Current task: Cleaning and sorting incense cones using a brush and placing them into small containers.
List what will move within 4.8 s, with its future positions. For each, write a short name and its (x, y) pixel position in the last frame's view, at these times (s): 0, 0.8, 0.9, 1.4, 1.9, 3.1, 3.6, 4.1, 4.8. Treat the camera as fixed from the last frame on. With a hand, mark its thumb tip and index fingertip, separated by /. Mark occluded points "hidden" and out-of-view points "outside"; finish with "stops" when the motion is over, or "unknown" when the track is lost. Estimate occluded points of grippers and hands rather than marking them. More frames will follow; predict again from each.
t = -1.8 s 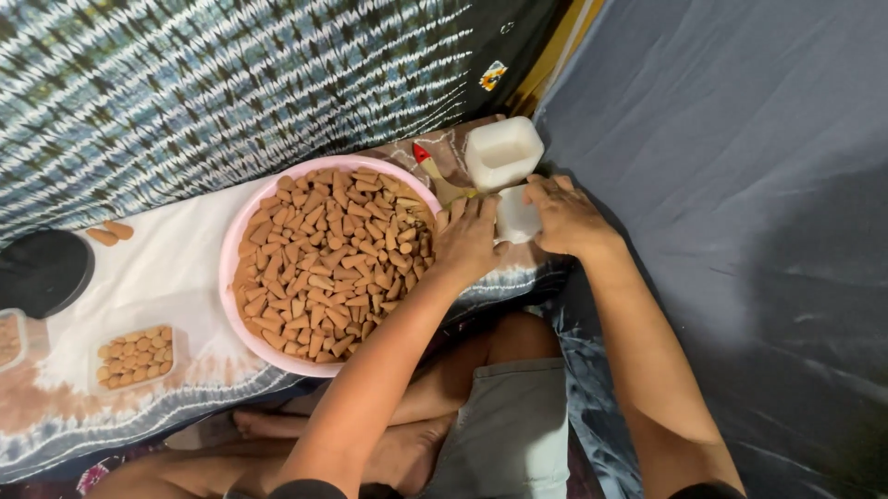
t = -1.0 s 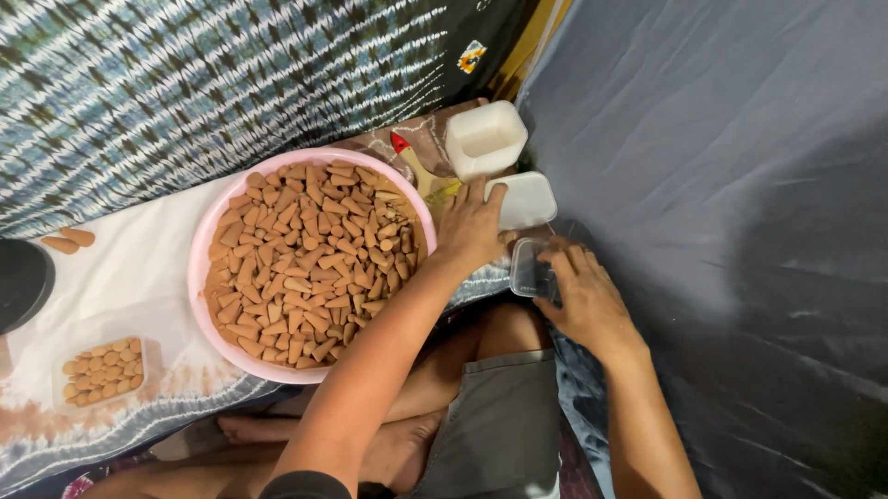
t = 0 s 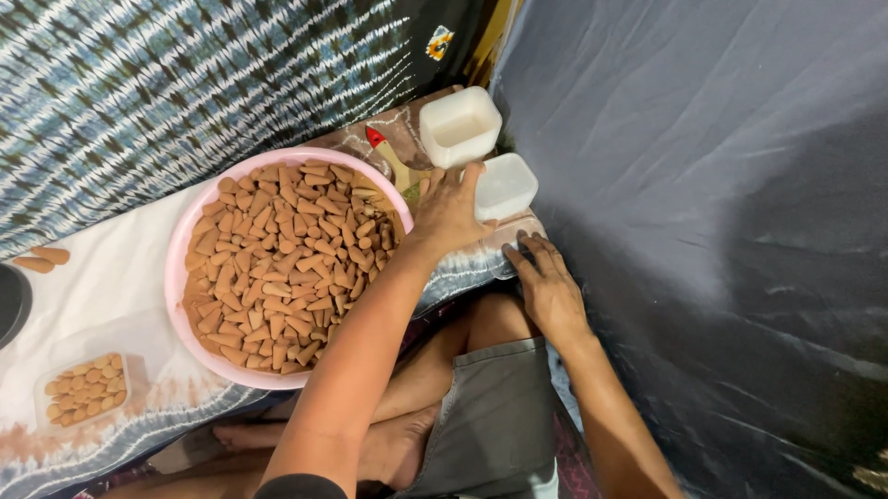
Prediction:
clear plastic container lid: (513, 237) (511, 235) (509, 236) (507, 241) (508, 234) (510, 235) (512, 241) (506, 205) (506, 205)
left hand: (491, 222)/(479, 175) (490, 227)/(479, 175) (490, 229)/(481, 161) (486, 239)/(487, 169) (485, 229)/(488, 165) (499, 221)/(487, 179) (498, 224)/(487, 174) (494, 230)/(493, 176) (483, 247)/(499, 163)
right hand: (520, 269)/(503, 248) (508, 236)/(520, 236) (504, 233)/(516, 236) (515, 234)/(512, 227) (518, 240)/(521, 220) (507, 247)/(508, 229) (525, 242)/(520, 228) (516, 224)/(510, 211) (528, 220)/(553, 198)

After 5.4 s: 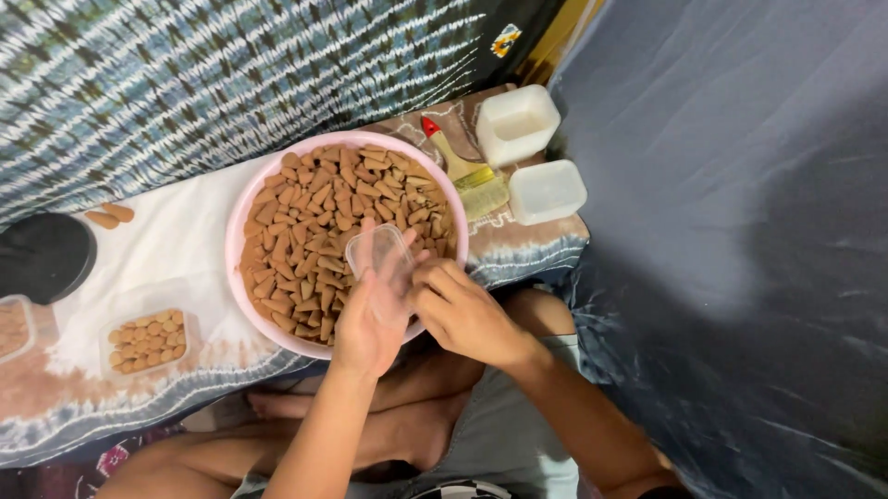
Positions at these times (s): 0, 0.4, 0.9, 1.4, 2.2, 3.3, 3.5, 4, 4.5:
clear plastic container lid: (384, 262) (350, 309) (328, 314) (328, 321) (351, 380) (339, 367) (348, 368) (340, 370) (369, 379)
wooden paintbrush with red tip: (455, 161) (455, 161) (461, 148) (469, 151) (394, 473) (409, 413) (416, 386) (414, 450) (403, 399)
left hand: (371, 269)/(367, 219) (335, 314)/(357, 261) (314, 312)/(342, 274) (270, 314)/(326, 266) (299, 376)/(359, 324) (335, 362)/(345, 323) (330, 357)/(343, 320) (251, 376)/(323, 300) (333, 363)/(391, 334)
right hand: (412, 298)/(417, 308) (473, 181)/(461, 139) (465, 176)/(463, 130) (471, 174)/(483, 161) (361, 463)/(335, 441) (370, 402)/(360, 370) (372, 374)/(362, 347) (375, 450)/(353, 418) (354, 389)/(341, 356)

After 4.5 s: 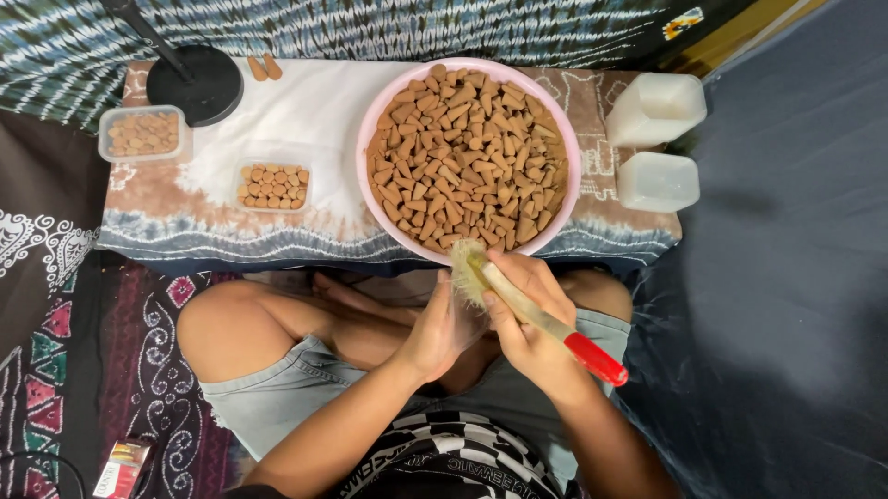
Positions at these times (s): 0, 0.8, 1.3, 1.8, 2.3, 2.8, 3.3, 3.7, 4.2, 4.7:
clear plastic container lid: (466, 294) (465, 298) (452, 262) (471, 286) (452, 253) (445, 269) (437, 262) (442, 267) (436, 266) (445, 276)
wooden paintbrush with red tip: (530, 309) (502, 338) (482, 348) (524, 289) (506, 299) (602, 255) (495, 298) (480, 303) (476, 320) (480, 331)
left hand: (441, 268)/(495, 262) (442, 254)/(497, 269) (405, 235)/(462, 212) (445, 261)/(500, 249) (404, 225)/(471, 209) (441, 251)/(422, 205) (378, 235)/(459, 213) (405, 243)/(464, 217) (404, 245)/(434, 203) (414, 253)/(458, 220)
right hand: (488, 287)/(488, 254) (469, 309)/(462, 280) (455, 328)/(453, 306) (491, 266)/(489, 246) (458, 284)/(462, 263) (554, 240)/(565, 216) (468, 277)/(473, 249) (460, 284)/(458, 247) (466, 296)/(449, 276) (466, 309)/(451, 288)

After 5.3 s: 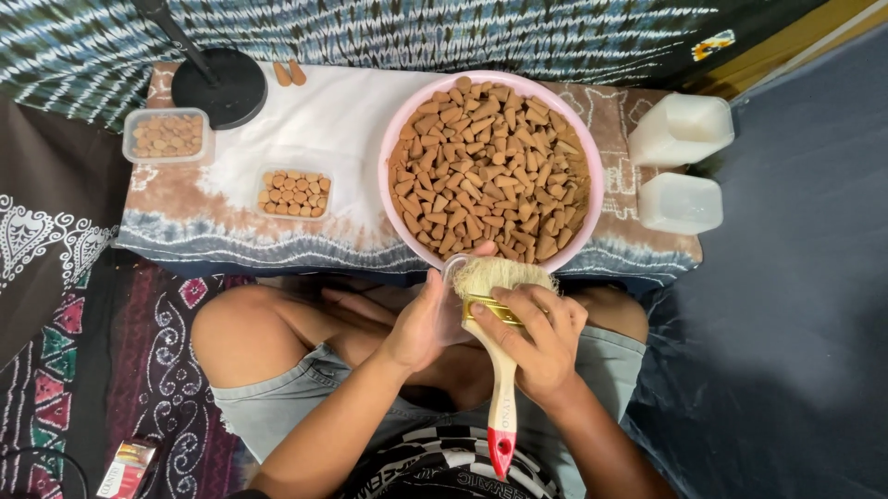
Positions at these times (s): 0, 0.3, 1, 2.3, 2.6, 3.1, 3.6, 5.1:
clear plastic container lid: (459, 297) (460, 307) (458, 269) (452, 270) (457, 285) (449, 282) (454, 276) (449, 257)
wooden paintbrush with red tip: (504, 353) (505, 357) (504, 347) (505, 285) (506, 299) (524, 272) (583, 282) (559, 300)
left hand: (431, 262)/(488, 244) (447, 269)/(503, 260) (413, 234)/(467, 208) (407, 243)/(470, 218) (423, 260)/(479, 247) (435, 270)/(460, 236) (408, 267)/(444, 220) (414, 258)/(447, 196)
right hand: (476, 332)/(465, 308) (477, 333)/(462, 315) (460, 334)/(449, 307) (470, 267)/(471, 242) (468, 272)/(470, 240) (492, 245)/(502, 215) (536, 252)/(553, 222) (515, 300)/(513, 277)

